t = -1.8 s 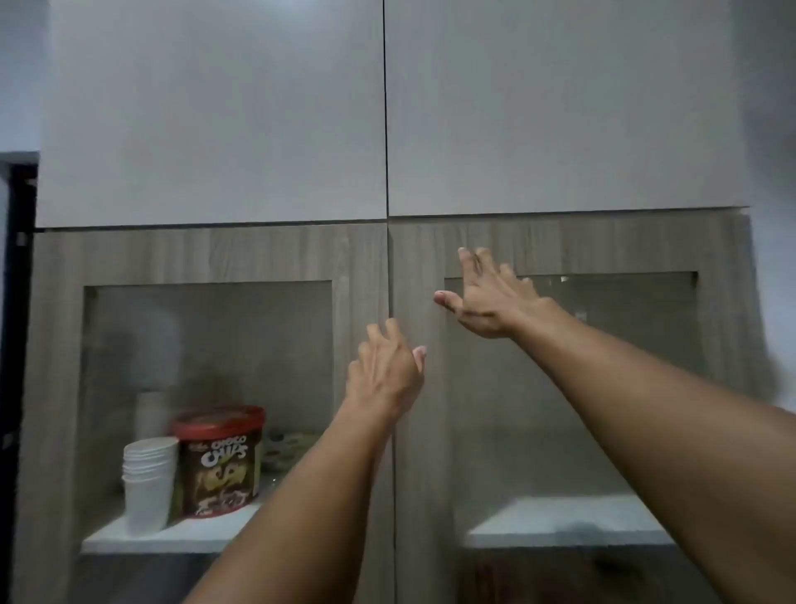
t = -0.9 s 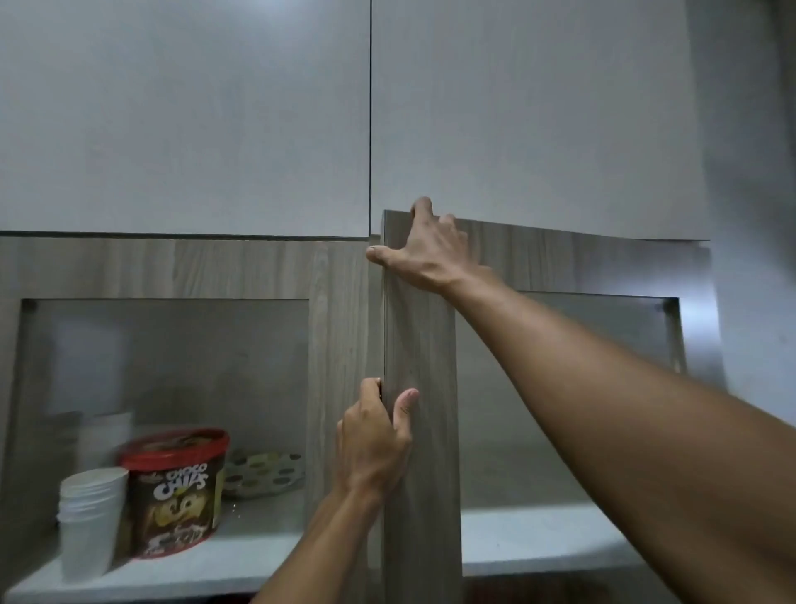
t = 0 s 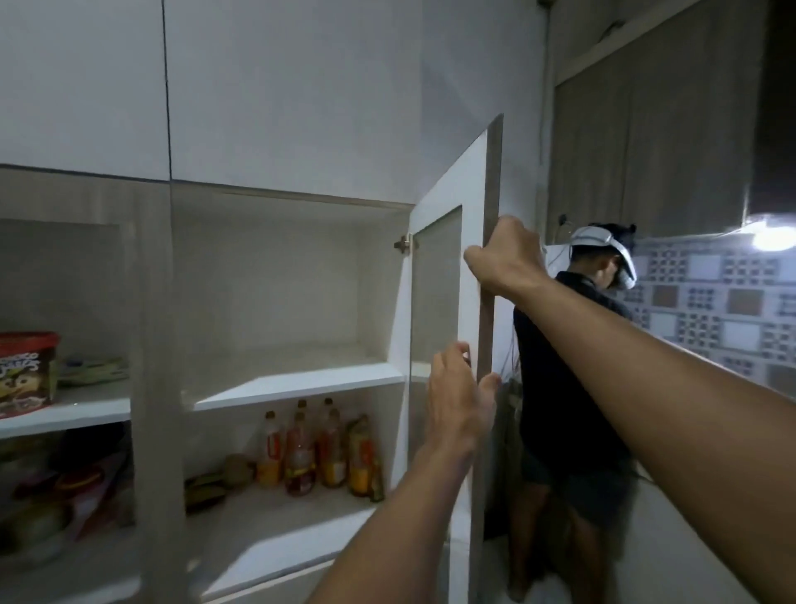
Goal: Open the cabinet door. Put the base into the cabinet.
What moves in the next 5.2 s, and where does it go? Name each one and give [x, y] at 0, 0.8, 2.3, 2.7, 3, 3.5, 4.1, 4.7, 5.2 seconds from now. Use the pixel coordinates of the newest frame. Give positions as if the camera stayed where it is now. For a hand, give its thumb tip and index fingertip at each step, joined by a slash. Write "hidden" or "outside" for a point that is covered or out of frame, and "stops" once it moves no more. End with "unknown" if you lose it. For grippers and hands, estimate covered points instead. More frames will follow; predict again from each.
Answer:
wood-framed glass cabinet door: [448, 367] [509, 372] hidden hidden hidden hidden [440, 334] stops
round black kettle base: hidden hidden outside outside outside outside [178, 383] [271, 358] [270, 370]
round black kettle base: hidden hidden outside outside outside outside [280, 364] [327, 351] [321, 355]
left hand: [497, 368]/[468, 335] [659, 408]/[610, 386] outside outside outside outside [198, 418]/[180, 364] [286, 373]/[271, 347] [292, 372]/[269, 356]
right hand: [477, 247]/[484, 244] [648, 301]/[653, 298] outside outside outside outside [268, 397]/[280, 350] [322, 371]/[329, 344] [306, 367]/[317, 354]

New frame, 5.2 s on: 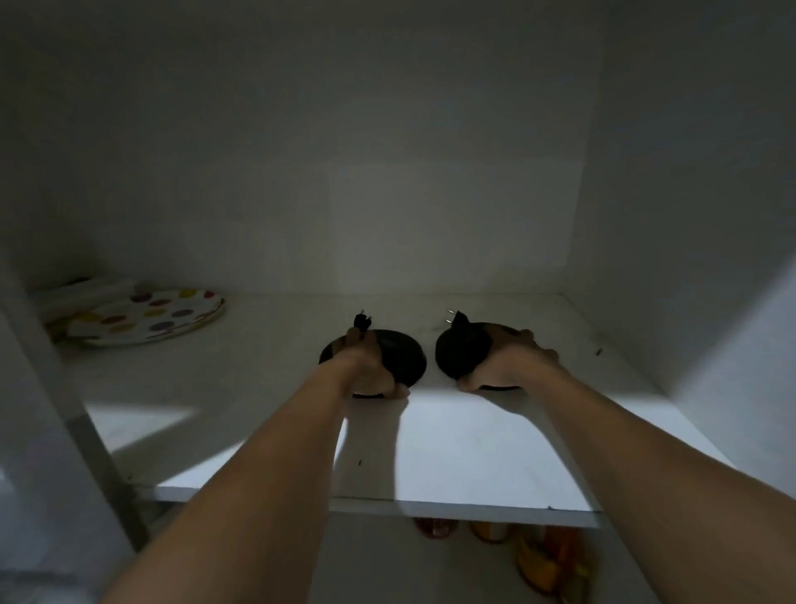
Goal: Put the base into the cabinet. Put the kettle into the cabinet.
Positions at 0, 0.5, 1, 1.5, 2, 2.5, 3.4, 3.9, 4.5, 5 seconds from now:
round black kettle base: [483, 354] [491, 391] stops
steel kettle with black handle: hidden hidden hidden hidden hidden hidden [162, 447] [367, 264] [367, 290] [366, 300]
steel kettle with black handle: hidden hidden hidden hidden hidden hidden [794, 429] [544, 270] [494, 283] [498, 297]
left hand: [409, 389]/[370, 335] [232, 554]/[138, 438] unknown
right hand: [442, 388]/[473, 338] [323, 543]/[373, 430] unknown

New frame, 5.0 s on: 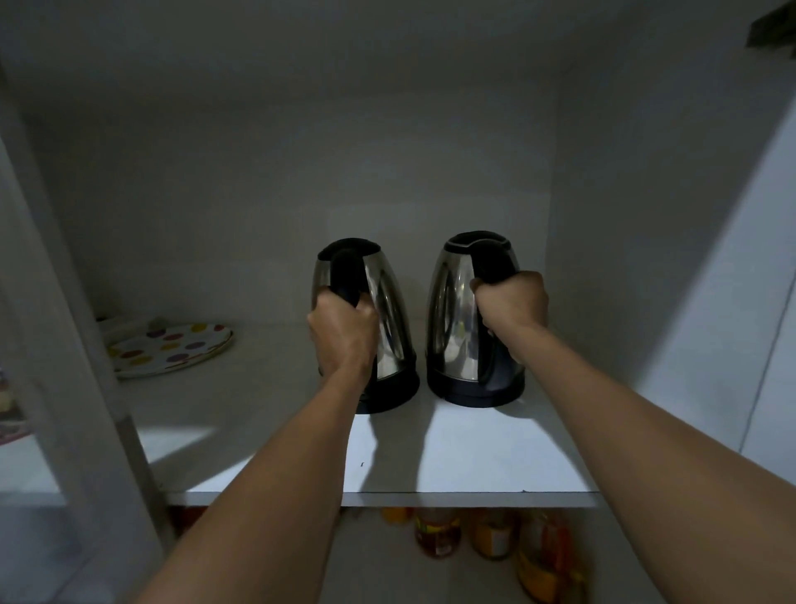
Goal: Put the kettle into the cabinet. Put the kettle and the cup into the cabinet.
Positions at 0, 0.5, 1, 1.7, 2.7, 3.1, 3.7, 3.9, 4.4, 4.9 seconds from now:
round black kettle base: [383, 401] [391, 386] [397, 345] [380, 346] hidden hidden hidden hidden hidden hidden
round black kettle base: [475, 397] [440, 380] [441, 339] [447, 342] hidden hidden hidden hidden hidden hidden
steel kettle with black handle: [363, 321] [357, 313] [371, 286] [334, 264] stops
steel kettle with black handle: [475, 315] [466, 311] [461, 287] stops
left hand: [354, 292]/[348, 299] [380, 357]/[361, 356] [386, 323]/[369, 324] [368, 343]/[350, 339] unknown
right hand: [472, 283]/[483, 291] [450, 354]/[479, 352] [453, 321]/[478, 313] [447, 361]/[468, 353] unknown

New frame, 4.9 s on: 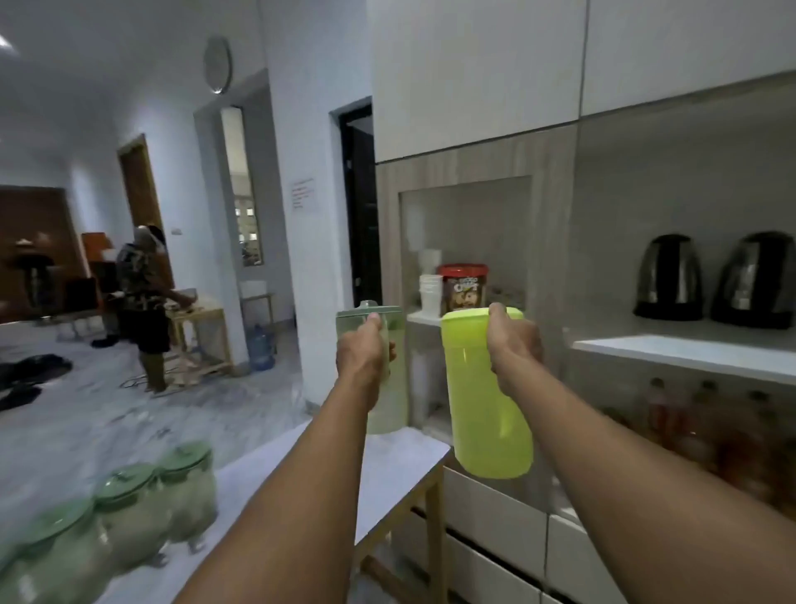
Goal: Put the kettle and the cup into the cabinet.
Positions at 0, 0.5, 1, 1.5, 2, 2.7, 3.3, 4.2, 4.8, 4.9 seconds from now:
large lime-green pitcher: [486, 391] [722, 285] [654, 287] [623, 274] [615, 268] stops
small clear jug with green lid: [373, 369] [602, 283] [583, 283] [566, 281] stops
left hand: [374, 315]/[389, 331] [613, 248]/[630, 255] [596, 260]/[595, 271] [579, 267]/[567, 279] [578, 260]/[569, 271] [577, 253]/[566, 265] [616, 269]/[608, 280] [378, 356]/[377, 375] outside outside
right hand: [494, 303]/[490, 329] [750, 213]/[729, 240] [670, 237]/[659, 255] [633, 240]/[631, 256] [625, 237]/[620, 254] [626, 239]/[640, 246] [663, 264]/[667, 279] [442, 330]/[439, 348] [123, 451]/[147, 465] [93, 474]/[121, 486]

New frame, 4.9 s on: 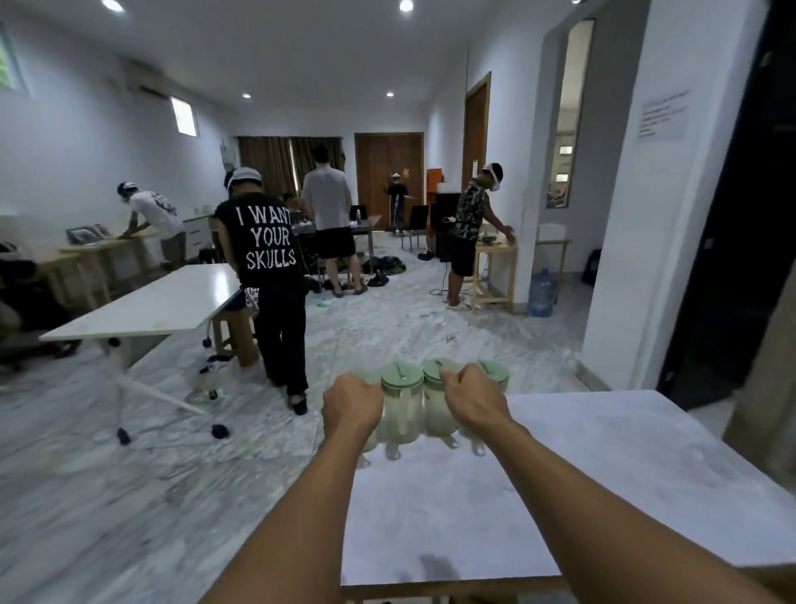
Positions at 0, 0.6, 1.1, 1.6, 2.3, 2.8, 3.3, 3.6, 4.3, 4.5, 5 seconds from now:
small clear jug with green lid: [368, 405] [357, 392] [337, 385] [421, 313] hidden hidden hidden hidden hidden hidden hidden
small clear jug with green lid: [402, 401] [404, 395] [403, 402] [520, 346] hidden hidden hidden hidden hidden hidden hidden
left hand: [369, 386]/[370, 404] [373, 402]/[366, 413] [346, 387]/[349, 395] [437, 288]/[444, 305] unknown
right hand: [444, 363]/[455, 381] [386, 399]/[395, 406] [379, 389]/[386, 399] [514, 313]/[510, 327] unknown

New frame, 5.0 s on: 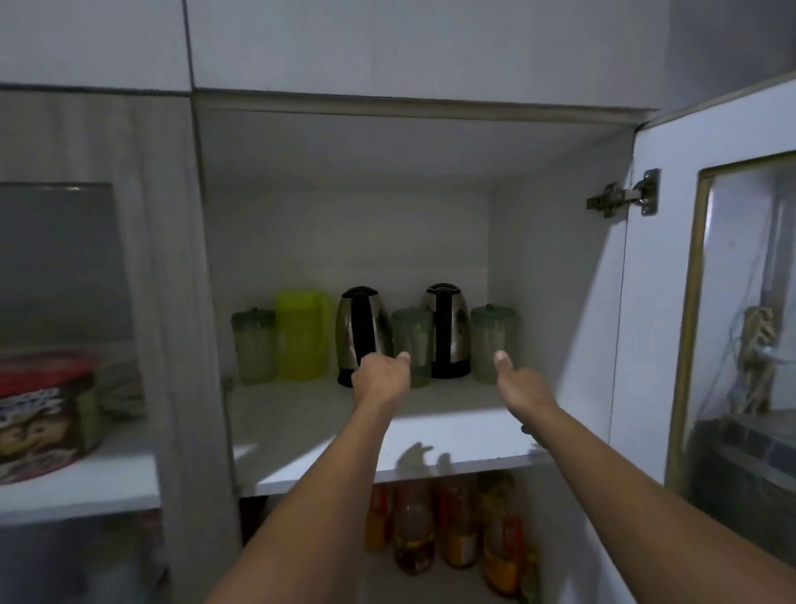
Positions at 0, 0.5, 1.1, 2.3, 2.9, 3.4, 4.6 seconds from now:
left hand: [399, 350]/[404, 376] outside unknown
right hand: [501, 349]/[513, 376] [359, 495]/[386, 492] unknown

